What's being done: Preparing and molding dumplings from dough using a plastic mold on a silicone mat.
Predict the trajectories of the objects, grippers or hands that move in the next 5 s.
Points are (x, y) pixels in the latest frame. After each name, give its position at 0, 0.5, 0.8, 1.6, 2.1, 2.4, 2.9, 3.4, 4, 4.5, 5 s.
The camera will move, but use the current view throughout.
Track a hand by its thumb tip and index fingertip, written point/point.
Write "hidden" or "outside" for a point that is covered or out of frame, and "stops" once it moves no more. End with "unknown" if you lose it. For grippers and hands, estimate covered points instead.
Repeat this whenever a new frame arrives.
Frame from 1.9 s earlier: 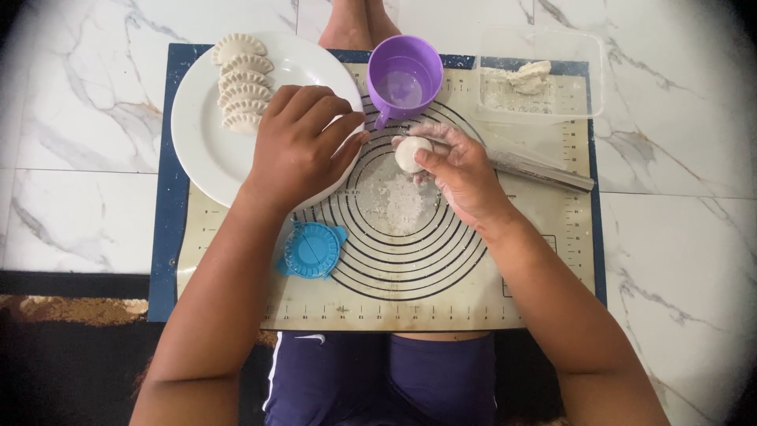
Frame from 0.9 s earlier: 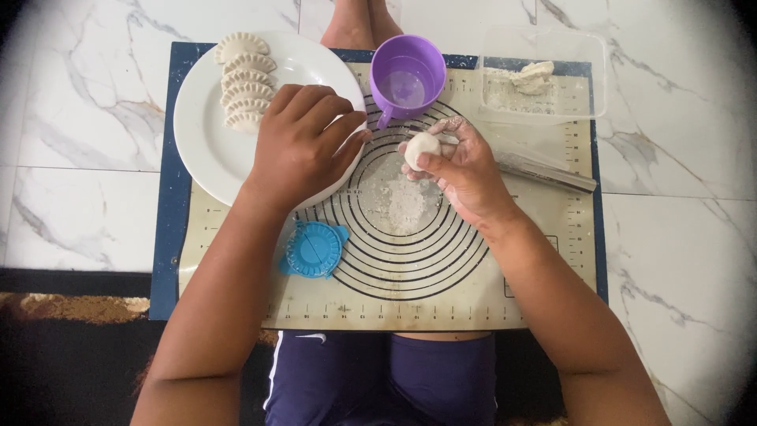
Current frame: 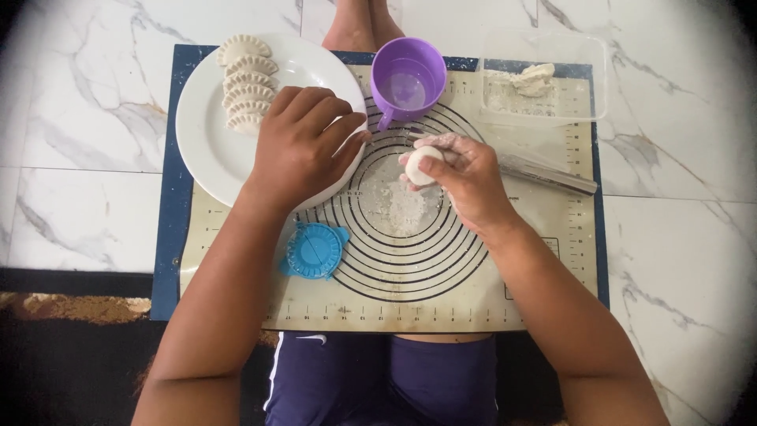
round piece of white dough: (423, 166) (420, 160) (424, 156) (412, 153) (419, 159) (418, 166) (420, 169) (415, 165) (421, 202) stops
metal rolling pin: (504, 162) (504, 162) (504, 162) (504, 162) (504, 162) (504, 162) (504, 162) (504, 162) (504, 162) (489, 163) (486, 187)
left hand: (363, 121)/(363, 116) (358, 126)/(358, 121) (364, 126)/(363, 114) (361, 119)/(361, 116) (359, 120)/(360, 116) (360, 119)/(359, 115) (363, 119)/(360, 117) (359, 116)/(359, 113) (361, 116)/(358, 113) (406, 185)/(418, 145) (435, 239)/(426, 160)
right hand: (420, 165)/(417, 152) (425, 152)/(421, 144) (434, 153)/(421, 132) (419, 165)/(413, 136) (409, 179)/(413, 135) (404, 183)/(406, 147) (409, 175)/(411, 160) (417, 154)/(411, 156) (447, 205)/(433, 191) (498, 172)/(491, 153) (464, 200)/(455, 167)

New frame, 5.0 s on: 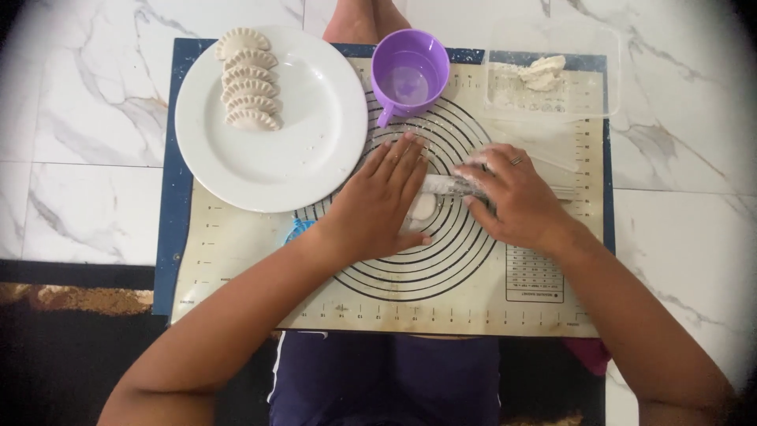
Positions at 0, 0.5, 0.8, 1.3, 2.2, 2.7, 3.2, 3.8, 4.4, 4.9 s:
round piece of white dough: (422, 205) (422, 207) (423, 207) (428, 212) (439, 218) (441, 220) (434, 215) (415, 213) (414, 215) (424, 215)
metal rolling pin: (483, 189) (479, 214) (481, 221) (486, 260) (486, 207) (485, 231) (477, 261) (470, 191) (471, 224) (473, 244)
left hand: (432, 241)/(423, 158) (437, 305)/(418, 207) (417, 208)/(417, 177) (420, 206)/(424, 184) (425, 254)/(429, 188) (426, 216)/(433, 188) (414, 213)/(441, 197) (405, 224)/(405, 172) (398, 226)/(402, 206) (412, 203)/(426, 180)
right hand: (464, 199)/(454, 163) (443, 271)/(444, 209) (453, 235)/(449, 217) (468, 267)/(459, 259) (457, 229)/(448, 180) (464, 256)/(450, 219) (478, 267)/(453, 258) (451, 206)/(432, 173) (433, 274)/(434, 217) (454, 250)/(441, 240)

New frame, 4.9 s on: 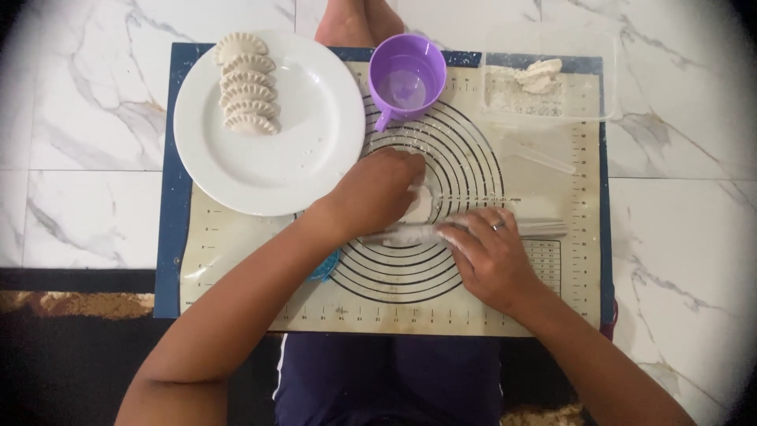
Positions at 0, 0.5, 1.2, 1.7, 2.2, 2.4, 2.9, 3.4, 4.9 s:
round piece of white dough: (418, 205) (417, 202) (415, 208) (419, 213) (420, 205) (424, 211) (427, 211) (429, 208) (420, 231)
metal rolling pin: (464, 232) (471, 199) (467, 225) (465, 250) (487, 223) (479, 187) (474, 213) (482, 238) (478, 239)
left hand: (405, 193)/(419, 171) (426, 223)/(418, 161) (405, 259)/(412, 210) (414, 201)/(424, 180) (399, 203)/(413, 169) (417, 221)/(413, 167) (416, 237)/(416, 202) (413, 201)/(420, 182) (403, 250)/(403, 213)
right hand: (447, 238)/(434, 229) (464, 206)/(453, 188) (420, 269)/(431, 204) (447, 252)/(431, 240) (477, 228)/(460, 214) (453, 195)/(439, 178) (436, 254)/(441, 202) (465, 246)/(448, 230) (434, 291)/(438, 234)

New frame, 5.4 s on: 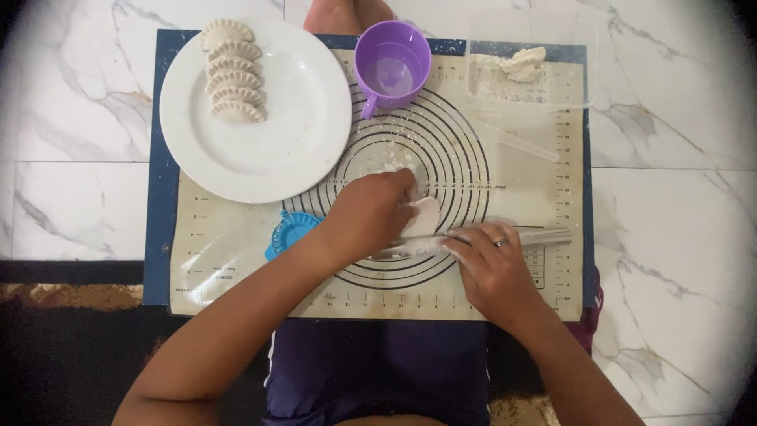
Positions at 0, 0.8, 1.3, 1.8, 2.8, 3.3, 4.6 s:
round piece of white dough: (421, 217) (419, 197) (415, 197) (422, 200) (419, 215) (425, 210) (424, 199)
metal rolling pin: (471, 243) (470, 180) (473, 215) (468, 234) (472, 198) (472, 231) (475, 184)
left hand: (406, 211)/(408, 192) (423, 228)/(420, 153) (401, 224)/(406, 191) (413, 184)/(422, 167) (410, 261)/(411, 190) (410, 212)/(419, 174) (429, 221)/(427, 156)
right hand: (454, 249)/(437, 240) (436, 199)/(433, 150) (426, 278)/(431, 211) (447, 240)/(438, 219) (436, 226)/(432, 178) (447, 269)/(438, 232) (439, 197)/(439, 152)

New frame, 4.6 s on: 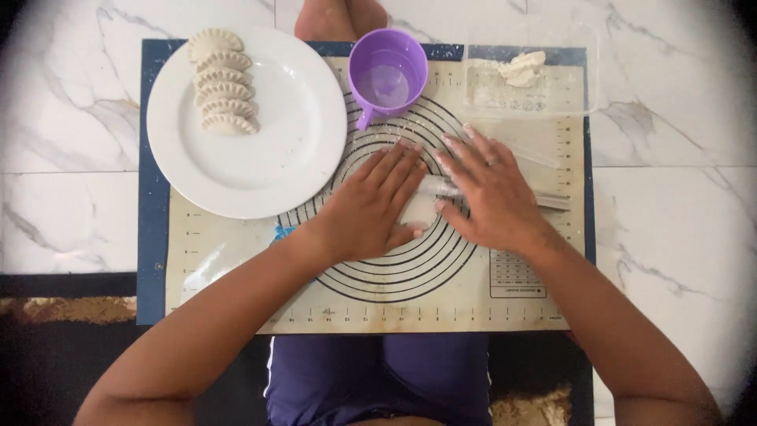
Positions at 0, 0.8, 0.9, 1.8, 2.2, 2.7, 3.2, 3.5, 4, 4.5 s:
round piece of white dough: (420, 206) (427, 199) (424, 200) (422, 206) (418, 208) (418, 206) (415, 208) (420, 210) (418, 213) (415, 222)
metal rolling pin: (471, 192) (471, 242) (469, 243) (483, 190) (477, 211) (502, 186) (499, 179) stops
blue plastic dumpling mold: (285, 235) (285, 235) (285, 235) (285, 235) (285, 235) (297, 259) (314, 262) (358, 192) (371, 151) (389, 171)
left hand: (425, 230)/(421, 163) (415, 194)/(417, 168) (414, 189)/(420, 164) (412, 213)/(413, 158) (404, 261)/(408, 201) (289, 261)/(249, 245) (302, 264)/(288, 246) (336, 193)/(330, 173) (354, 153)/(347, 135) (367, 180)/(375, 151)
right hand: (435, 204)/(433, 157) (436, 267)/(425, 238) (443, 254)/(426, 240) (469, 192)/(457, 173) (443, 239)/(439, 198) (501, 192)/(483, 164) (424, 202)/(434, 178) (415, 194)/(437, 185) (404, 208)/(428, 197) (430, 216)/(420, 205)

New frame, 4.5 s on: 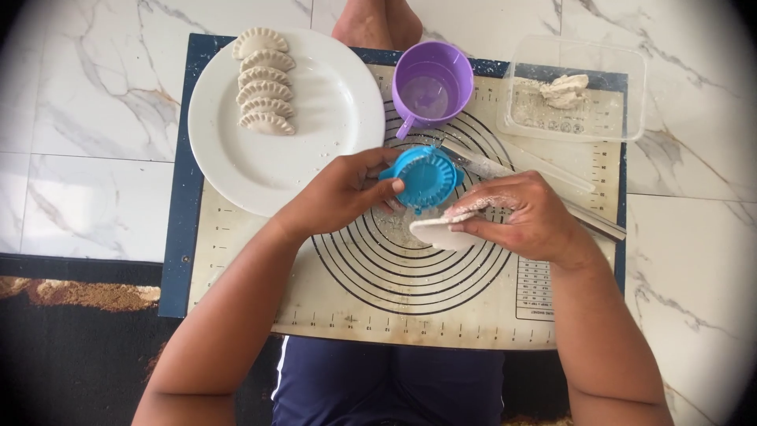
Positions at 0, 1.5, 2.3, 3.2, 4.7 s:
round piece of white dough: (445, 231) (438, 191) (445, 188) (453, 185) (440, 163)
blue plastic dumpling mold: (423, 178) (425, 185) (430, 182) (437, 180) (427, 159)
left hand: (400, 185)/(408, 157) (394, 187)/(415, 169) (398, 187)/(417, 171) (402, 189)/(417, 180) (410, 196)/(419, 163)
right hand: (460, 226)/(452, 214) (444, 186)/(442, 162) (442, 189)/(444, 154) (445, 176)/(474, 122) (420, 194)/(433, 159)

